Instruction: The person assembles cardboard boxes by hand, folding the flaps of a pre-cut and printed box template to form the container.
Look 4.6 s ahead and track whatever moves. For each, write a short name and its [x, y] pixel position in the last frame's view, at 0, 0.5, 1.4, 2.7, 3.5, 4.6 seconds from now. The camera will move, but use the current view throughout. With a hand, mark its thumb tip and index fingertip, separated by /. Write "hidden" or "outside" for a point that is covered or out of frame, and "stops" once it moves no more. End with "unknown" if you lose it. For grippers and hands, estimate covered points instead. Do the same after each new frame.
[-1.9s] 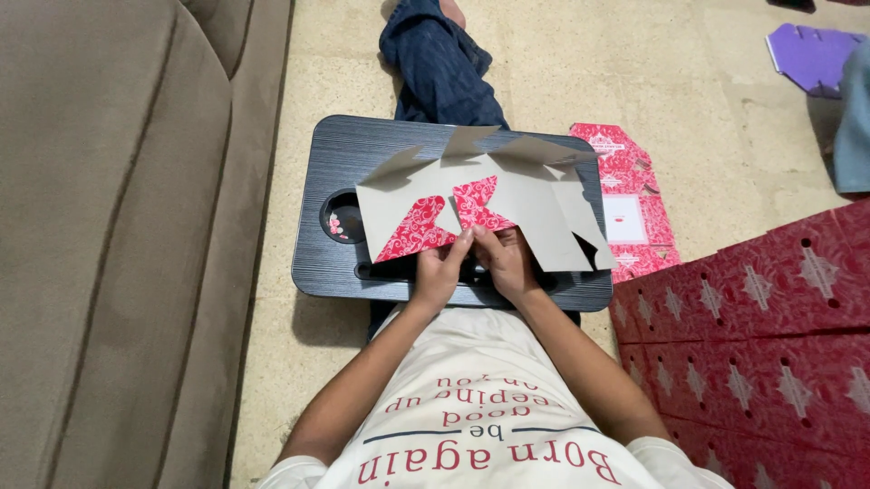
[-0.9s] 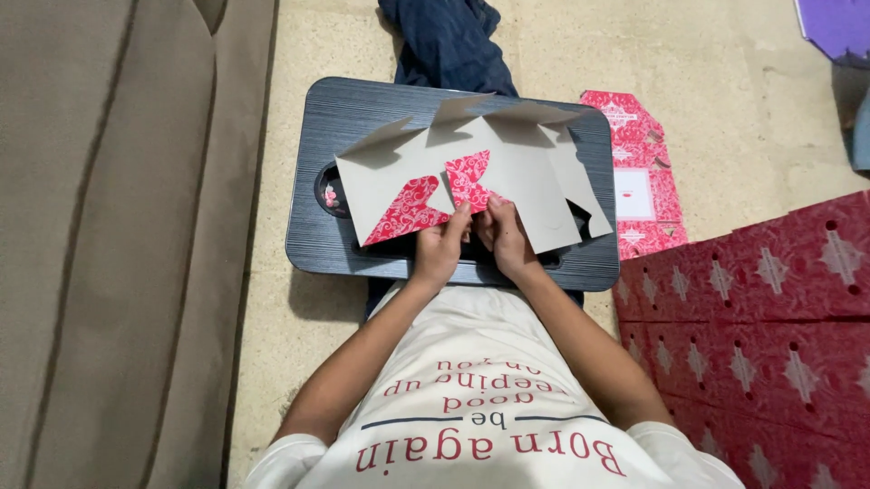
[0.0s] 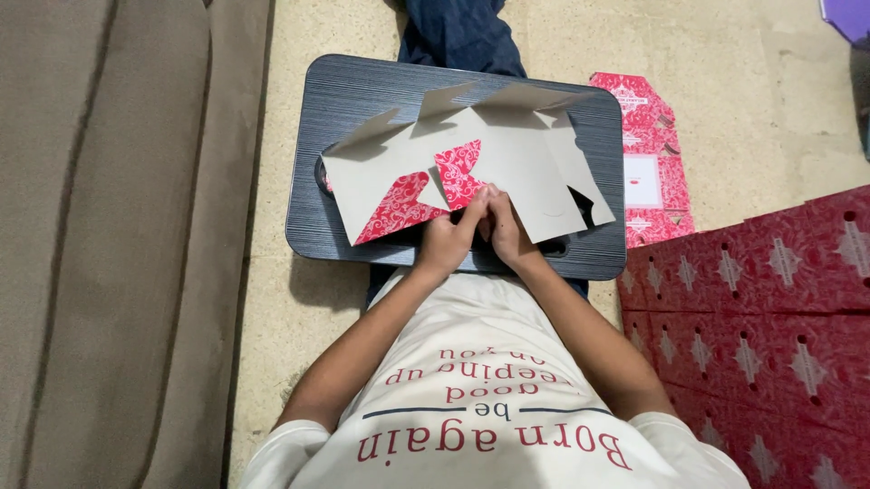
left hand: [489, 192]/[486, 211] [460, 187]/[455, 172] [456, 190]/[464, 194] [480, 200]/[476, 184] [481, 198]/[482, 192] [471, 198]/[455, 173]
right hand: [488, 185]/[483, 222] [511, 220]/[497, 221] [503, 202]/[491, 206] [498, 202]/[485, 219] [496, 201]/[483, 216] [517, 197]/[503, 218]

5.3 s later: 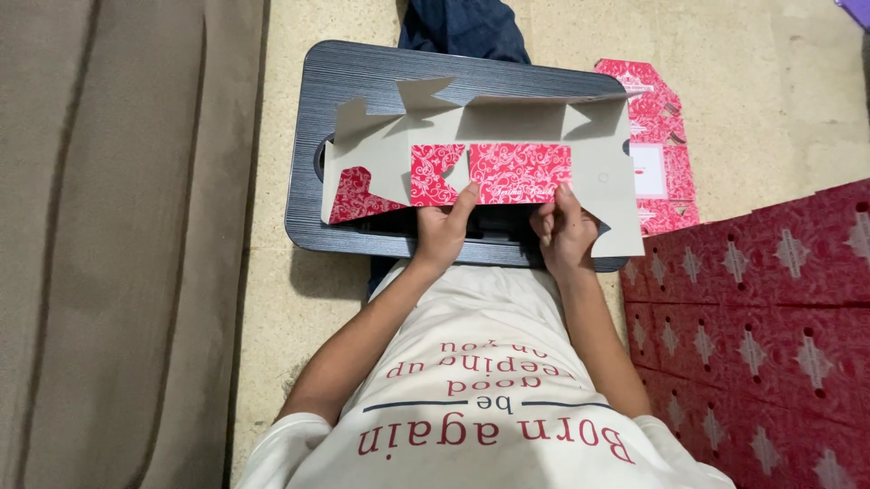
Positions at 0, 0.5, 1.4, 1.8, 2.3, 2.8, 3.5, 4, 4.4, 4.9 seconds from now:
left hand: [475, 197]/[458, 170] [468, 189]/[453, 163] [472, 200]/[461, 176] [470, 195]/[457, 171] [473, 195]/[464, 170] [473, 193]/[462, 168] [479, 196]/[468, 170] [477, 200]/[469, 174] [483, 206]/[474, 178] [485, 189]/[478, 180]
right hand: [564, 184]/[540, 207] [577, 209]/[575, 205] [629, 198]/[608, 209] [624, 196]/[597, 215] [622, 200]/[601, 216] [605, 198]/[593, 211] [588, 200]/[575, 214] [592, 200]/[577, 212] [585, 201]/[575, 211] [576, 197]/[567, 209]

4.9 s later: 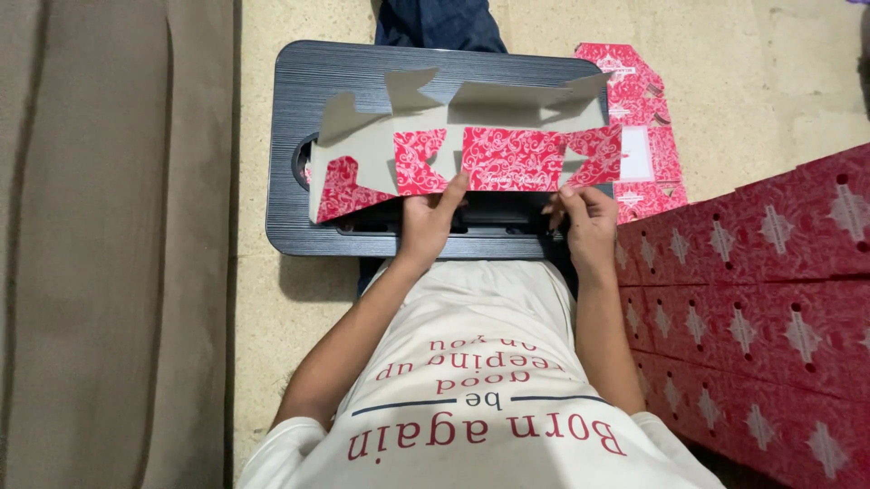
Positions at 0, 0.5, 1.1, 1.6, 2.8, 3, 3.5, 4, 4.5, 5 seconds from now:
red patterned cardboard box template: [466, 137] [453, 150] [445, 153] [434, 146] [456, 195] [456, 195] [453, 197] [451, 199] [445, 203] [414, 143]
left hand: [468, 182]/[461, 173] [418, 197]/[440, 230] [306, 167]/[297, 164] [469, 178]/[467, 152] [500, 162]/[514, 156] [496, 162]/[509, 149] [505, 162]/[512, 142] [506, 170]/[514, 145] [507, 175]/[514, 146] [498, 181]/[490, 172]
right hand: [561, 185]/[553, 198] [581, 193]/[596, 183] [589, 183]/[595, 175] [561, 188]/[567, 178] [548, 154]/[581, 125] [538, 154]/[566, 123] [525, 167]/[544, 137] [517, 179]/[530, 149] [525, 179]/[516, 163] [533, 174]/[523, 162]

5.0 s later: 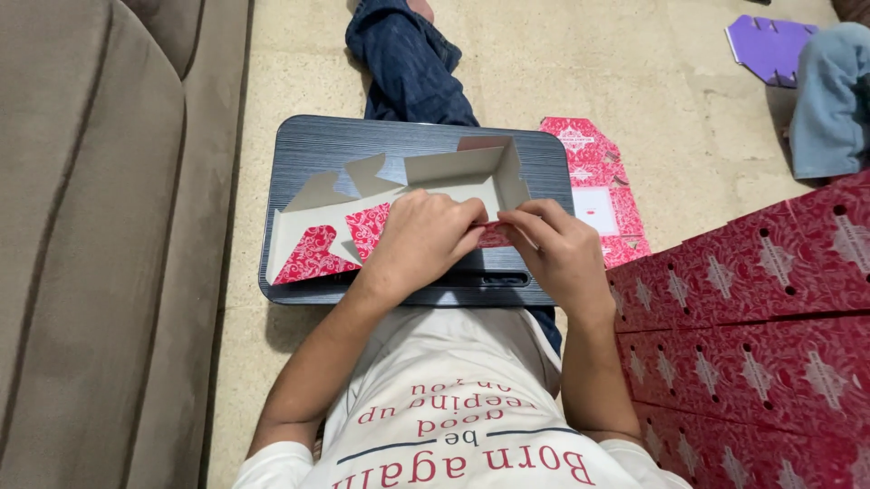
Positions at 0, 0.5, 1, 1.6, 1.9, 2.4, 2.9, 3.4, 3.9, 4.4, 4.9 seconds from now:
red patterned cardboard box template: [408, 197] [413, 187] [419, 172] [434, 197] [438, 211] [432, 209] [428, 209] [428, 208] [428, 211] [428, 208] [412, 212]
left hand: [482, 229]/[474, 222] [497, 223]/[481, 211] [413, 134]/[430, 143] [478, 206]/[449, 166] [491, 210]/[472, 185] [498, 204]/[468, 188] [487, 203]/[476, 213] [489, 202]/[478, 226] [490, 206]/[482, 225] [489, 209]/[473, 207] [492, 242]/[495, 233]
right hand: [511, 223]/[502, 213] [514, 220]/[506, 215] [518, 221]/[504, 221] [549, 252]/[525, 231] [545, 237]/[531, 239] [546, 227]/[546, 236] [527, 226]/[525, 246] [522, 227]/[520, 243] [515, 227]/[513, 246] [510, 222]/[504, 245] [487, 221]/[485, 258]

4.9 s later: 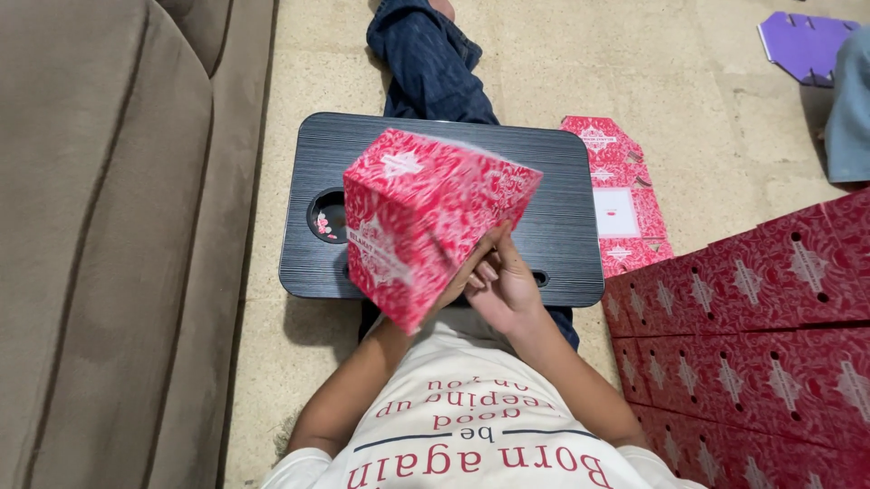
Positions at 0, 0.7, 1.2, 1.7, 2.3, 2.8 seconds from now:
red patterned cardboard box template: [428, 215] [488, 185] [488, 188] [535, 240] [548, 211] [533, 219]
left hand: [508, 247]/[511, 237] [452, 233]/[470, 218] [437, 235]/[427, 232] [457, 238]/[447, 233] [469, 250]/[452, 252] [470, 259]/[456, 257]
right hand: [504, 225]/[500, 263] [484, 263]/[485, 260] [534, 231]/[542, 215] [579, 230]/[603, 204] [534, 233]/[567, 213] [513, 256]/[527, 234]

